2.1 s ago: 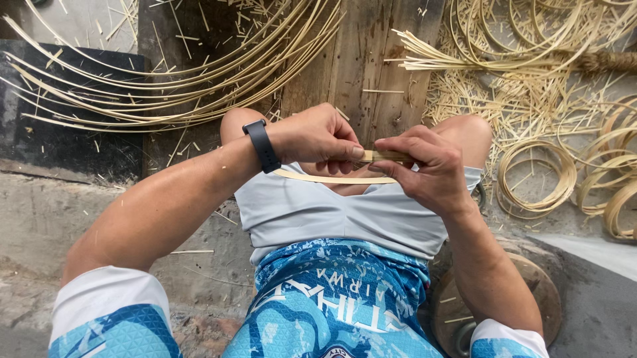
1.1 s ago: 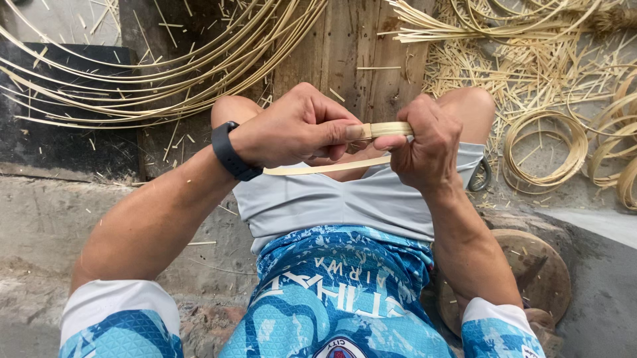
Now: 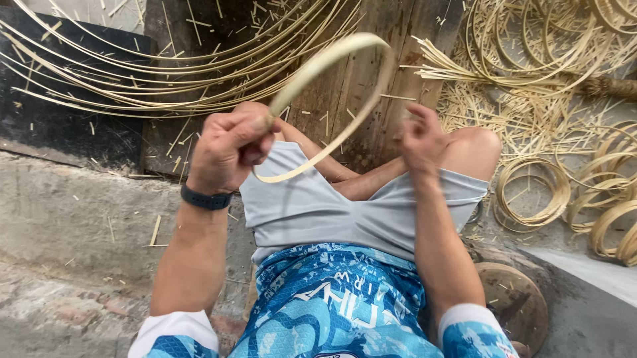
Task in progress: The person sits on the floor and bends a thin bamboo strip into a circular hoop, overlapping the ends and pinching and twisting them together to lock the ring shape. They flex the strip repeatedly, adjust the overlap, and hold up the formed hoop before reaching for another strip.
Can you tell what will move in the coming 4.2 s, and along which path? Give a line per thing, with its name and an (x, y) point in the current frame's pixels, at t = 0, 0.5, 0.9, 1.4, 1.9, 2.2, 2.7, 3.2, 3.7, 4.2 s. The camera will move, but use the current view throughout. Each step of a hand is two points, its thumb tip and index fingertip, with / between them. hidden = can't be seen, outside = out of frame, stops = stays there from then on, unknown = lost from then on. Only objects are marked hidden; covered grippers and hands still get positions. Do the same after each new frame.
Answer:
bamboo hoop strip: (320, 104) (391, 162) (408, 162) (412, 163) (373, 178) (381, 158) (406, 146) (346, 128) (411, 132) (343, 108)
thin bamboo binding strip: hidden (384, 184) (372, 181) (361, 153) (338, 67) (365, 176) (366, 72) (413, 71) (385, 167) (299, 102)
left hand: (258, 119)/(275, 129) (347, 164)/(353, 179) (358, 170)/(368, 176) (363, 177)/(364, 190) (358, 158)/(355, 176) (346, 147)/(349, 162) (351, 165)/(361, 170) (365, 161)/(370, 159) (360, 155)/(368, 163) (350, 153)/(359, 144)
right hand: (401, 113)/(407, 97) (390, 188)/(393, 184) (374, 185)/(378, 190) (365, 134)/(368, 139) (344, 126)/(345, 130) (391, 190)/(391, 202) (371, 98)/(346, 104) (389, 118)/(384, 120) (421, 157)/(422, 163) (361, 138)/(355, 130)

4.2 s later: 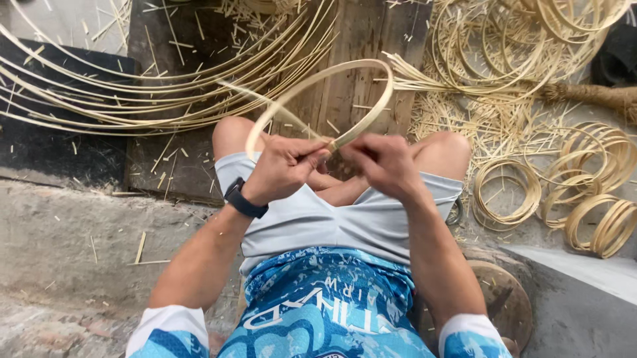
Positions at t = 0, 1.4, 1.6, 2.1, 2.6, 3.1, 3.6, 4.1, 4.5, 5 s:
bamboo hoop strip: (320, 114) (328, 100) (328, 106) (332, 188) (317, 219) (331, 218) (223, 127) (248, 163) (244, 155) (248, 159)
thin bamboo binding strip: (279, 109) (331, 126) (300, 128) (303, 130) (302, 130) (316, 124) (334, 137) (337, 138) (333, 139) (335, 151)
left hand: (330, 156)/(338, 147) (300, 142)/(296, 125) (279, 141)/(271, 123) (286, 144)/(285, 141) (293, 139)/(293, 135) (310, 144)/(308, 140) (318, 123)/(327, 123) (322, 113)/(340, 128) (323, 115)/(331, 128) (329, 128)/(338, 142)
right hand: (339, 142)/(333, 134) (320, 129)/(304, 130) (277, 135)/(262, 129) (295, 135)/(293, 134) (306, 132)/(308, 108) (320, 118)/(319, 113) (342, 140)/(335, 132) (335, 137)/(342, 139) (332, 142)/(339, 142) (333, 147)/(347, 144)

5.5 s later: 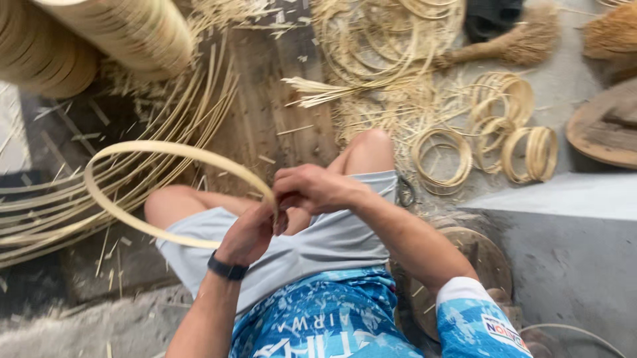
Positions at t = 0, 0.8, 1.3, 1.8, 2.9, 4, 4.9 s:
bamboo hoop strip: (181, 194) (254, 107) (297, 167) (300, 165) (318, 207) (273, 155) hidden
left hand: (270, 200)/(282, 213) (240, 188)/(234, 181) (220, 168)/(226, 180) (225, 165)/(231, 177) (216, 139)/(251, 186) (173, 134)/(195, 144) (141, 178)/(134, 176)
right hand: (286, 207)/(272, 203) (266, 183)/(264, 179) (242, 172)/(242, 168) (247, 155)/(247, 153) (247, 175)/(280, 156) (341, 135)/(333, 136) (365, 141)/(363, 143)

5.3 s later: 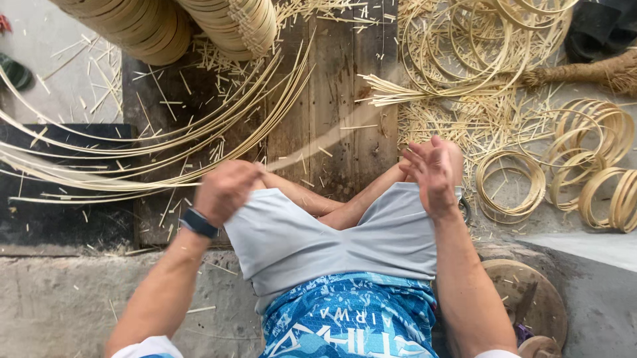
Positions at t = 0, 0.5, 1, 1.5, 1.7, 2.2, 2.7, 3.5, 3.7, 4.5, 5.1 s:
bamboo hoop strip: (214, 179) (305, 226) (332, 215) (330, 192) (330, 192) (340, 200) (359, 197) (315, 139) (281, 135) (301, 123) (318, 147)
left hand: (256, 175)/(262, 168) (106, 173)/(68, 173) (176, 148)/(193, 163) (338, 162)/(334, 180) (343, 167)/(338, 184) (345, 190)/(350, 197) (345, 200)/(342, 213) (267, 164)/(282, 170) (241, 177)/(257, 178) (289, 173)/(299, 169) (306, 189)/(313, 188)
right hand: (441, 146)/(434, 133) (587, 165)/(553, 160) (470, 113)/(480, 110) (359, 178)/(336, 177) (359, 178)/(344, 178) (353, 196)/(351, 184) (361, 204)/(368, 179) (369, 76)/(373, 86) (356, 90)/(355, 84) (306, 168)/(303, 162) (307, 163)/(307, 164)

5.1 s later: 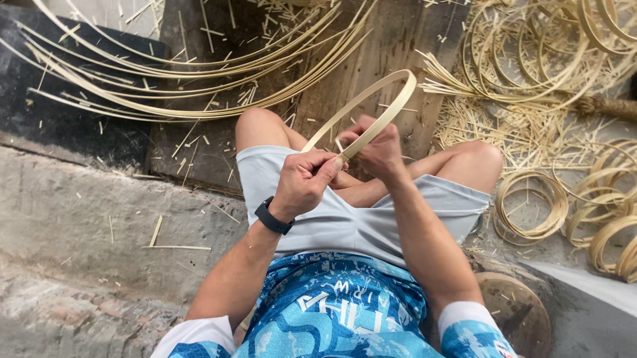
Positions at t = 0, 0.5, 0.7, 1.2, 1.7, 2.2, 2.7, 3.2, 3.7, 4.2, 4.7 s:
bamboo hoop strip: (360, 121) (362, 121) (369, 113) (414, 164) (365, 111) (438, 162) (372, 103) (446, 171) (392, 104) (364, 106) (346, 198)
thin bamboo binding strip: (339, 145) (347, 116) (306, 70) (364, 89) (339, 87) (405, 118) (338, 142) (403, 128) (355, 189) (331, 131) (389, 142)
left hand: (337, 161)/(343, 162) (353, 154)/(360, 153) (350, 149)/(348, 163) (367, 183)/(369, 196) (362, 155)/(369, 149) (382, 183)/(385, 192) (364, 159)/(370, 157) (385, 195)/(385, 207) (355, 146)/(363, 131) (316, 136)/(309, 123) (320, 142)/(320, 145)
right hand: (341, 135)/(341, 136) (356, 141)/(363, 142) (343, 130)/(344, 126) (356, 116)/(355, 135) (371, 151)/(371, 145) (383, 129)/(381, 141) (378, 169)/(376, 154) (382, 142)/(379, 153) (367, 174)/(366, 167) (314, 125)/(299, 120) (329, 133)/(331, 133)

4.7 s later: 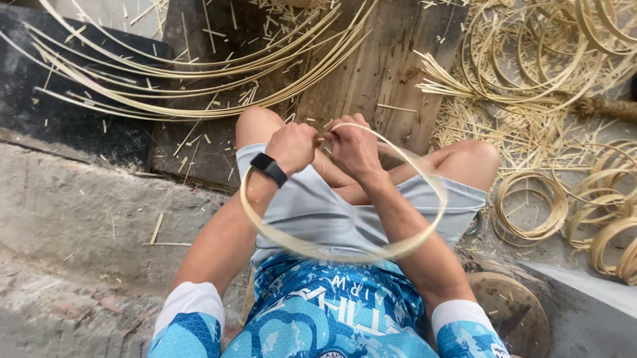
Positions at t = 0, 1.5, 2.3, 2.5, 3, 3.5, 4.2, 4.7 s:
bamboo hoop strip: (343, 197) (282, 164) (288, 118) (293, 122) (445, 157) (392, 184) (389, 199) (399, 194)
thin bamboo binding strip: (386, 141) (341, 81) (417, 105) (418, 101) (418, 73) (355, 160) (361, 166) (361, 166)
left hand: (319, 142)/(319, 144) (366, 119)/(356, 137) (370, 150)/(368, 176) (374, 162)/(369, 189) (355, 139)/(359, 139) (329, 138)/(339, 141) (352, 96)/(345, 151) (356, 123)/(359, 150)
right hand: (327, 132)/(329, 133) (365, 139)/(370, 140) (380, 106)/(376, 118) (387, 99)/(384, 113) (373, 66)/(367, 82) (352, 141)/(360, 149) (361, 132)/(379, 135) (376, 127)/(404, 128)

